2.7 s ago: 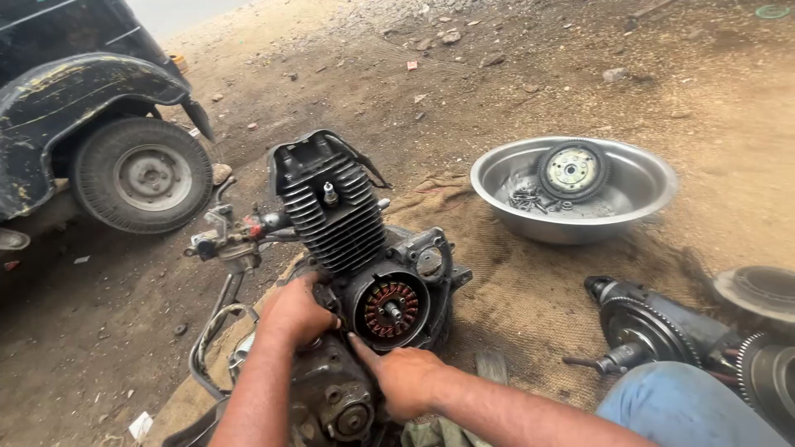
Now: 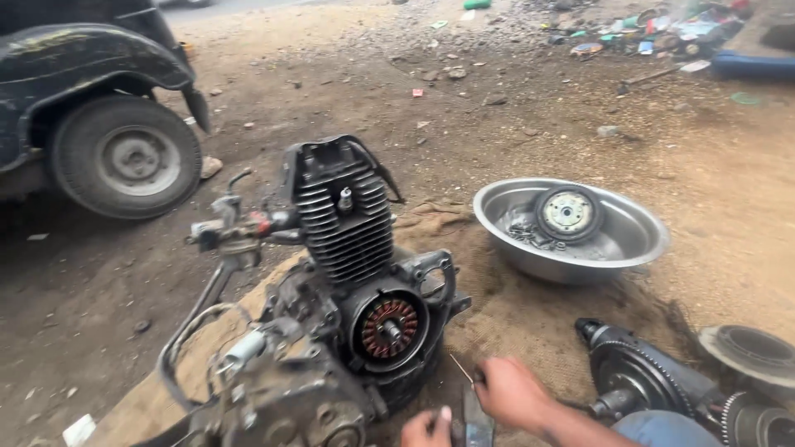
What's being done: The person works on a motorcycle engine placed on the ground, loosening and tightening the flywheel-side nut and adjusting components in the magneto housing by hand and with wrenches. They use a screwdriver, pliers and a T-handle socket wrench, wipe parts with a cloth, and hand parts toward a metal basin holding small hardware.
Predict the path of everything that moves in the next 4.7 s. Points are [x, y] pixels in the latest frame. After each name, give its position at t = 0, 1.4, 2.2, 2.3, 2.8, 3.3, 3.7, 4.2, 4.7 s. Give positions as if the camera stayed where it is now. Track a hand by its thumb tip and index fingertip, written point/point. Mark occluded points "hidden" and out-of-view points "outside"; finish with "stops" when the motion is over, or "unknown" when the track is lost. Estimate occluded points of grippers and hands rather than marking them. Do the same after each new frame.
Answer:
L-shaped metal hex key: [463, 370] [404, 355] [404, 361] [410, 364] [405, 367] [405, 363] [415, 361] stops
left hand: [445, 401]/[437, 406] [400, 360]/[404, 346] [399, 353]/[410, 355] [400, 353]/[413, 355] [393, 354]/[408, 349] [397, 350]/[411, 348] [400, 355]/[412, 352] [397, 349]/[413, 349] [400, 346]/[412, 345]
right hand: [479, 391]/[487, 385] [429, 384]/[419, 366] [412, 402]/[406, 373] [416, 396]/[406, 371] [402, 394]/[402, 371] [414, 402]/[405, 381] [427, 378]/[432, 372] [418, 357]/[426, 355] [414, 370]/[432, 376]

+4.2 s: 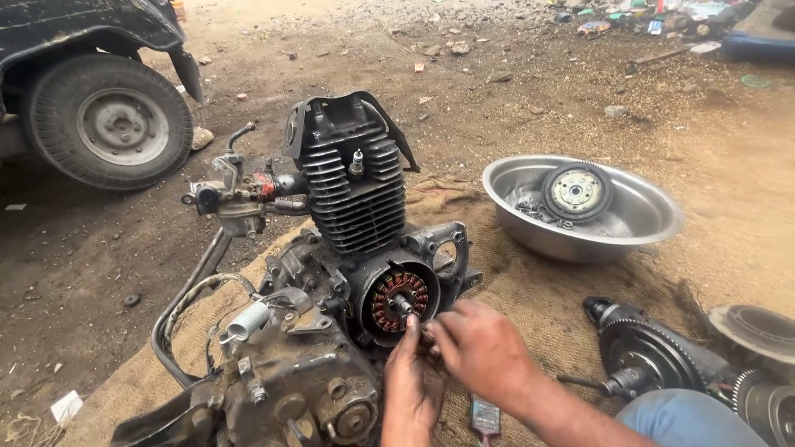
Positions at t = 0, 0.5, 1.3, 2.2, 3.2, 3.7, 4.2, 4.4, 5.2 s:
right hand: [433, 331]/[441, 330] [429, 345]/[445, 351] [436, 350]/[447, 362] [425, 339]/[422, 355] [423, 350]/[436, 348] [426, 340]/[426, 355] [439, 329]/[442, 337] [427, 356]/[443, 363] [426, 348]/[444, 342]

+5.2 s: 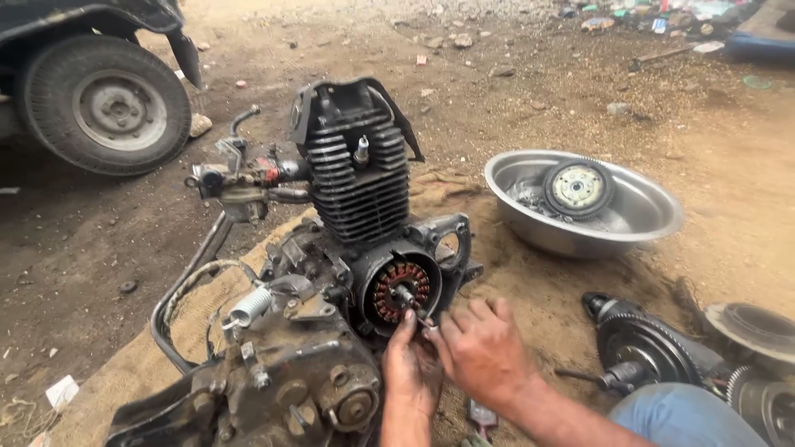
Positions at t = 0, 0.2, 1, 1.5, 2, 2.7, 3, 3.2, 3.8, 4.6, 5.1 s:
L-shaped metal hex key: [425, 320] [422, 324] [423, 319] [448, 302] [438, 296] [438, 300] [436, 307] [433, 299] stops
left hand: [409, 315]/[417, 315] [407, 323]/[422, 324] [407, 313]/[417, 315] [432, 297]/[442, 302] [422, 292]/[428, 291] [422, 291]/[435, 290] [419, 290]/[431, 291] [418, 289]/[432, 292] [419, 287]/[432, 301] [421, 288]/[428, 306] [417, 291]/[432, 300]
right hand: [431, 337]/[448, 332] [425, 327]/[426, 353] [428, 327]/[435, 348] [453, 317]/[458, 308] [450, 309]/[458, 307] [433, 326]/[445, 298] [440, 319]/[440, 297] [441, 293]/[453, 310] [436, 313]/[458, 298] [430, 304]/[429, 330] [449, 288]/[454, 298]

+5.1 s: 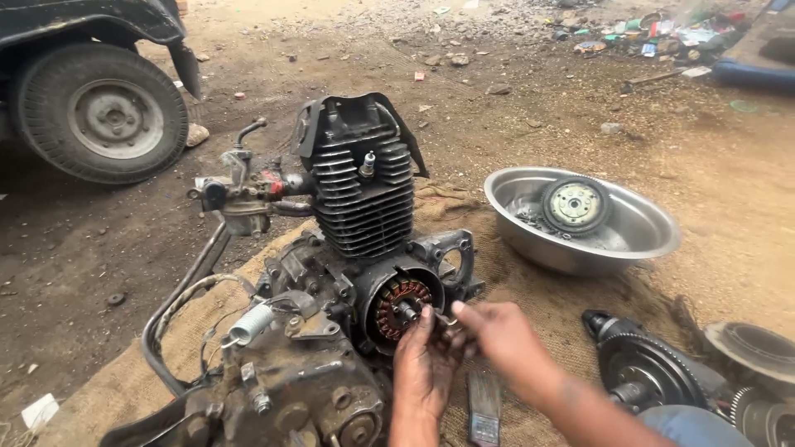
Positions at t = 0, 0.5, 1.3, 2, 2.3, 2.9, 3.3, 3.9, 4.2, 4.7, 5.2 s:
right hand: [457, 307]/[462, 317] [442, 344]/[454, 328] [447, 328]/[460, 331] [454, 328]/[469, 307] [445, 329]/[458, 320] [449, 324]/[465, 312] [442, 335]/[456, 321] [450, 327]/[469, 303] [437, 329]/[457, 351] [444, 313]/[465, 324] [443, 324]/[453, 345]

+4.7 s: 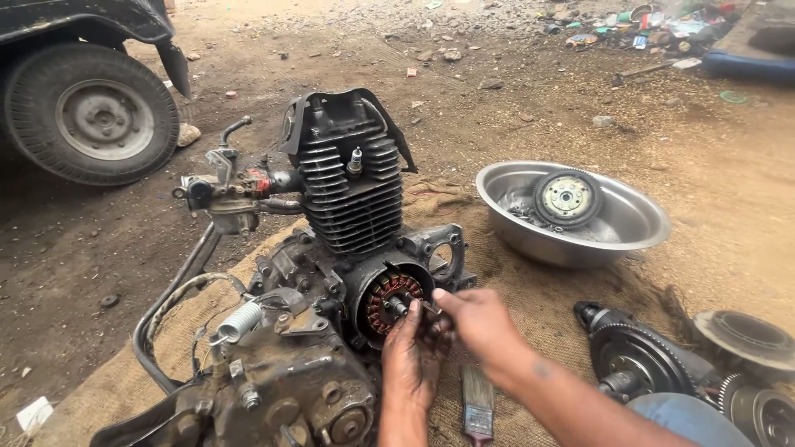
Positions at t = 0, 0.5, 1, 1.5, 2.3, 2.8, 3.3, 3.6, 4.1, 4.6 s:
L-shaped metal hex key: [430, 309] [425, 312] [426, 311] [433, 312] [424, 307] [429, 305] [425, 318] [410, 320] [397, 325] [406, 328]
left hand: [413, 305]/[425, 309] [411, 306]/[420, 310] [410, 304]/[419, 307] [413, 304]/[424, 308] [412, 303]/[420, 310] [417, 307]/[425, 301] [413, 314]/[421, 316] [397, 315]/[400, 312] [385, 319]/[402, 315] [390, 309]/[399, 314]
right hand: [428, 306]/[450, 316] [428, 317]/[438, 338] [423, 320]/[443, 327] [435, 322]/[458, 321] [428, 322]/[449, 314] [425, 314]/[442, 325] [431, 331]/[437, 320] [419, 338]/[421, 323] [398, 357]/[406, 342] [411, 360]/[410, 345]

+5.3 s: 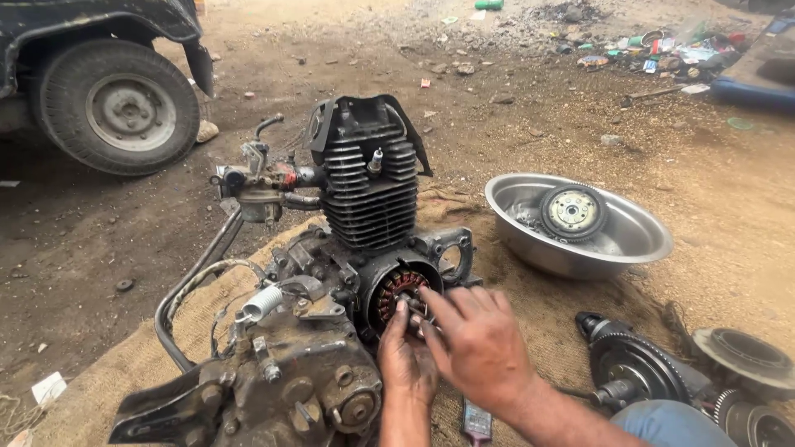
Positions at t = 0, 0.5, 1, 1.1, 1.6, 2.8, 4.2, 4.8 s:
L-shaped metal hex key: [416, 310] [413, 321] [419, 327] [416, 324] [414, 313] [419, 319] [414, 312] [418, 320]
right hand: [422, 323]/[431, 305] [412, 339]/[424, 316] [425, 346]/[428, 346] [413, 350]/[416, 342] [420, 328]/[432, 337] [433, 339]/[434, 327] [420, 311]/[428, 336] [415, 338]/[426, 316]

